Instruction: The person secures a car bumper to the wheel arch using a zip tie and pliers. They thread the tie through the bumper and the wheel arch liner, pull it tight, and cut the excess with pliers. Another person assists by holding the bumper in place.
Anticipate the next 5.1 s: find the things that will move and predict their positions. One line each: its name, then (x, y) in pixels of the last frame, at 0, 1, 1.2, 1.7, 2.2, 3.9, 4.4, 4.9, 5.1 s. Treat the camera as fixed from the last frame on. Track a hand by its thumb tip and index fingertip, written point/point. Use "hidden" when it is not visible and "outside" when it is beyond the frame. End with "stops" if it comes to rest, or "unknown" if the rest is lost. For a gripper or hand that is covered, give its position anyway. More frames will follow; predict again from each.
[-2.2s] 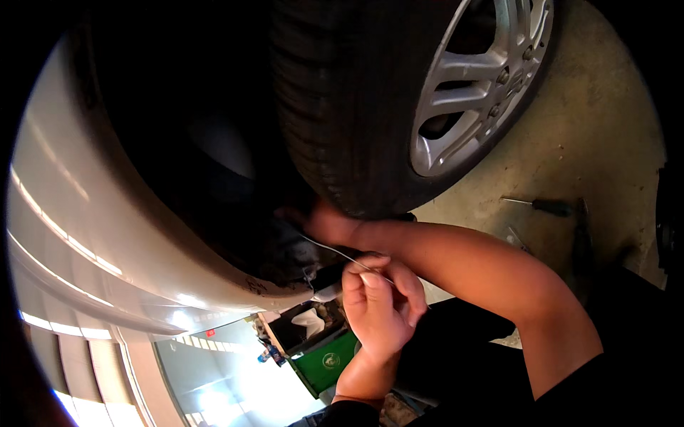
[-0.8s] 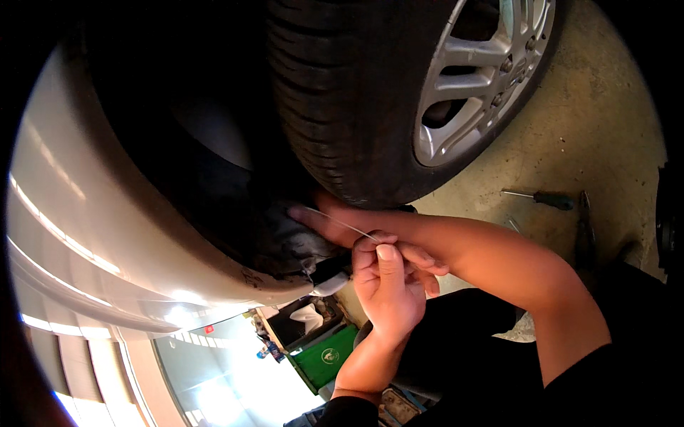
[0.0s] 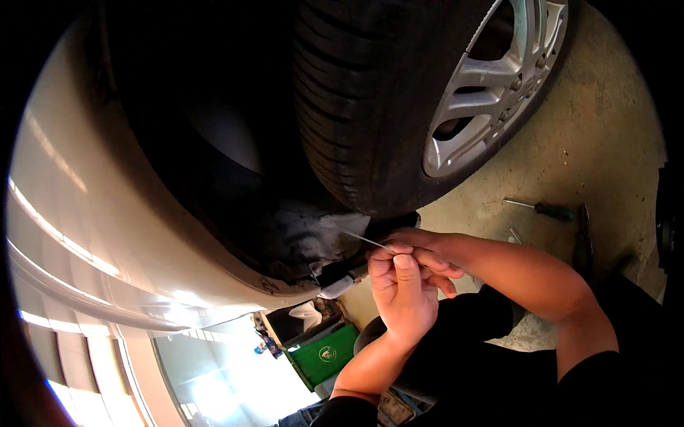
thin metal wire tie: (374, 243) (393, 251) (380, 248) (391, 253) (384, 245) (381, 244) (382, 241) (380, 245) (377, 254)
left hand: (396, 255)/(405, 247) (429, 274)/(433, 270) (431, 282)/(435, 279) (435, 286)/(438, 282) (437, 286)/(438, 282) (425, 284)/(428, 275) (424, 281)/(427, 272) (422, 290)/(424, 283) (418, 294)/(418, 287)
right hand: (384, 256)/(385, 266) (368, 258)/(365, 254) (366, 257)/(365, 255) (352, 268)/(361, 260) (352, 274)/(364, 263) (354, 255)/(360, 257) (356, 251)/(366, 256) (350, 251)/(356, 251) (352, 255)/(359, 251)

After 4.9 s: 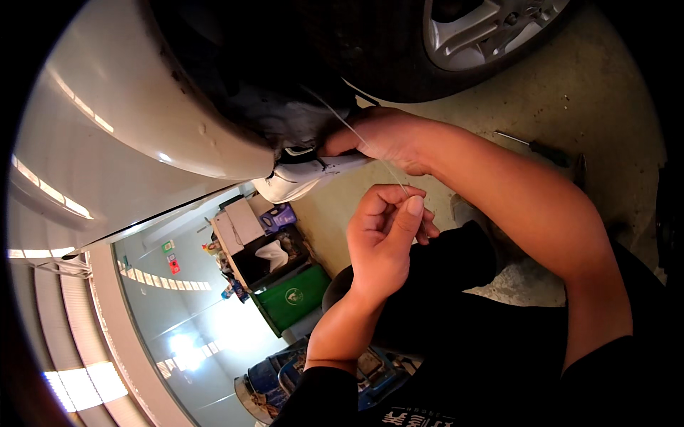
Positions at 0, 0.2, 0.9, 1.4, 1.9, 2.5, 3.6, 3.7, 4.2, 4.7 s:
thin metal wire tie: (363, 142) (359, 153) (330, 164) (308, 195) (310, 179) (311, 177) (326, 158) (325, 159) (325, 169) (318, 170)
left hand: (414, 202)/(416, 195) (410, 206)/(410, 200) (388, 216)/(382, 210) (348, 202)/(339, 223) (336, 189)/(336, 204) (332, 203)/(327, 200) (332, 179)/(329, 186) (334, 175)/(333, 184) (389, 187)/(389, 188) (376, 180)/(380, 178)
right hand: (325, 152)/(332, 156) (327, 156)/(335, 157) (340, 151)/(341, 154) (347, 148)/(349, 145) (350, 147)/(351, 142) (351, 153)/(362, 156) (331, 156)/(330, 147) (331, 155)/(330, 146) (341, 151)/(339, 143) (347, 147)/(342, 139)

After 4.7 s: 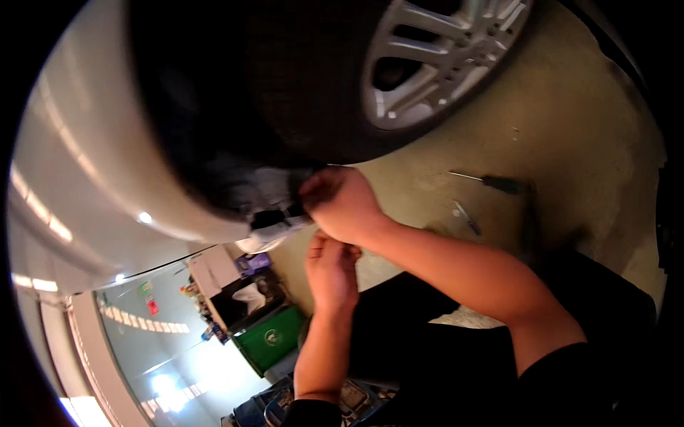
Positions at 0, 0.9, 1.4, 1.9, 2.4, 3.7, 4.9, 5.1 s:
thin metal wire tie: (291, 222) (308, 214) (307, 208) (310, 207) (308, 208) (301, 221) (306, 211) (305, 207)
left hand: (341, 229)/(344, 227) (308, 231)/(343, 207) (275, 239)/(340, 216) (257, 244)/(318, 233) (254, 236)/(309, 234) (334, 208)/(348, 184) (343, 191)/(349, 171) (327, 197)/(336, 190)
right hand: (315, 202)/(311, 194) (320, 195)/(310, 190) (323, 189)/(313, 188) (323, 194)/(313, 189) (323, 191)/(314, 190) (329, 207)/(318, 201) (340, 189)/(332, 183) (434, 191)/(434, 177)

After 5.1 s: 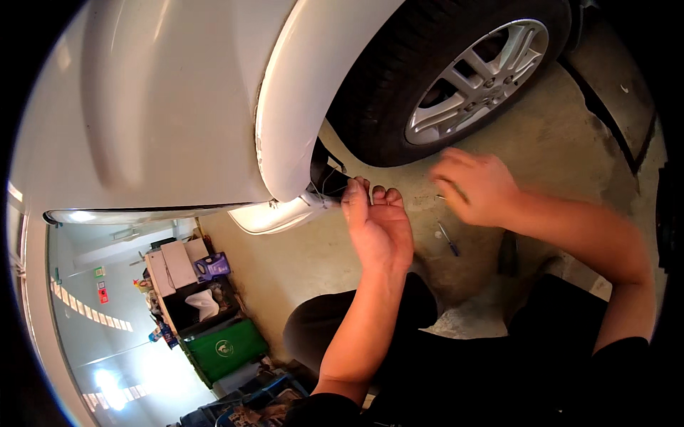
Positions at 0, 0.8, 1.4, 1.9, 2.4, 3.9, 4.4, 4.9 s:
pliers with dark green handles: (509, 252) (521, 242) (457, 162) (409, 155) (400, 153) (394, 161) (384, 182) (379, 190)
left hand: (348, 187)/(357, 183) (363, 185)/(371, 186) (350, 188)/(365, 190) (350, 178)/(364, 178) (351, 182)/(364, 184) (358, 194)/(377, 197) (388, 182)/(403, 164) (400, 176)/(408, 172)
right hand: (442, 196)/(442, 185) (514, 259)/(532, 236) (481, 163)/(464, 136) (415, 154)/(402, 136) (399, 152)/(387, 143) (405, 159)/(400, 149) (407, 194)/(404, 170) (405, 213)/(401, 195)

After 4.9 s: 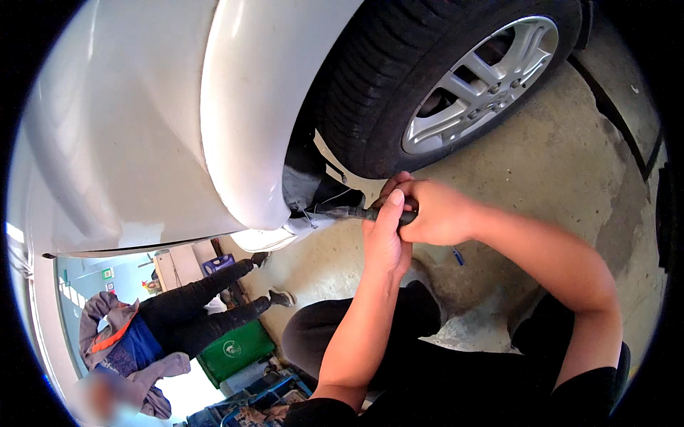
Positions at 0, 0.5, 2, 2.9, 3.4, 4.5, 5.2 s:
pliers with dark green handles: (369, 213) (373, 208) (366, 202) (371, 197) (366, 197) (374, 197) (370, 206)
left hand: (394, 194)/(404, 186) (400, 188)/(391, 192) (379, 192)/(378, 188) (384, 185)/(385, 174) (373, 186)/(385, 174) (391, 178)/(394, 176) (391, 177)/(397, 184)
right hand: (400, 232)/(397, 211) (420, 216)/(416, 198) (416, 208)/(408, 200) (411, 203)/(424, 194) (405, 202)/(417, 194) (424, 200)/(421, 175) (429, 218)/(430, 191)

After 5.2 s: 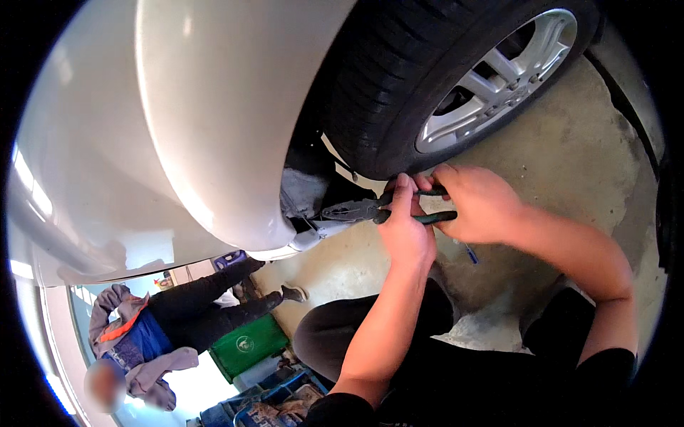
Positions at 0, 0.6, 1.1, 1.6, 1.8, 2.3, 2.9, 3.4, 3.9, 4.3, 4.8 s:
thin metal wire tie: (317, 226) (317, 224) (314, 221) (314, 224) (314, 226) (329, 214) hidden hidden hidden (314, 217) (314, 216)
pliers with dark green handles: (383, 209) (387, 215) (387, 206) (385, 206) (387, 206) (390, 200) (406, 196) (408, 199) (396, 203) (378, 207) (381, 209)
left hand: (404, 179)/(410, 187) (403, 192)/(415, 205) (414, 190)/(417, 181) (410, 178)/(415, 177) (415, 187)/(417, 176) (418, 177)/(418, 174) (424, 174)/(428, 169) (429, 178)/(434, 189) (425, 186)/(427, 176) (407, 185)/(409, 187) (400, 187)/(404, 190)
right hand: (443, 221)/(444, 193) (452, 237)/(454, 246) (443, 220)/(441, 204) (440, 215)/(439, 181) (451, 208)/(442, 194) (447, 210)/(441, 176) (454, 215)/(445, 187) (468, 227)/(451, 216) (445, 232)/(442, 222) (429, 221)/(426, 210) (430, 223)/(425, 195)

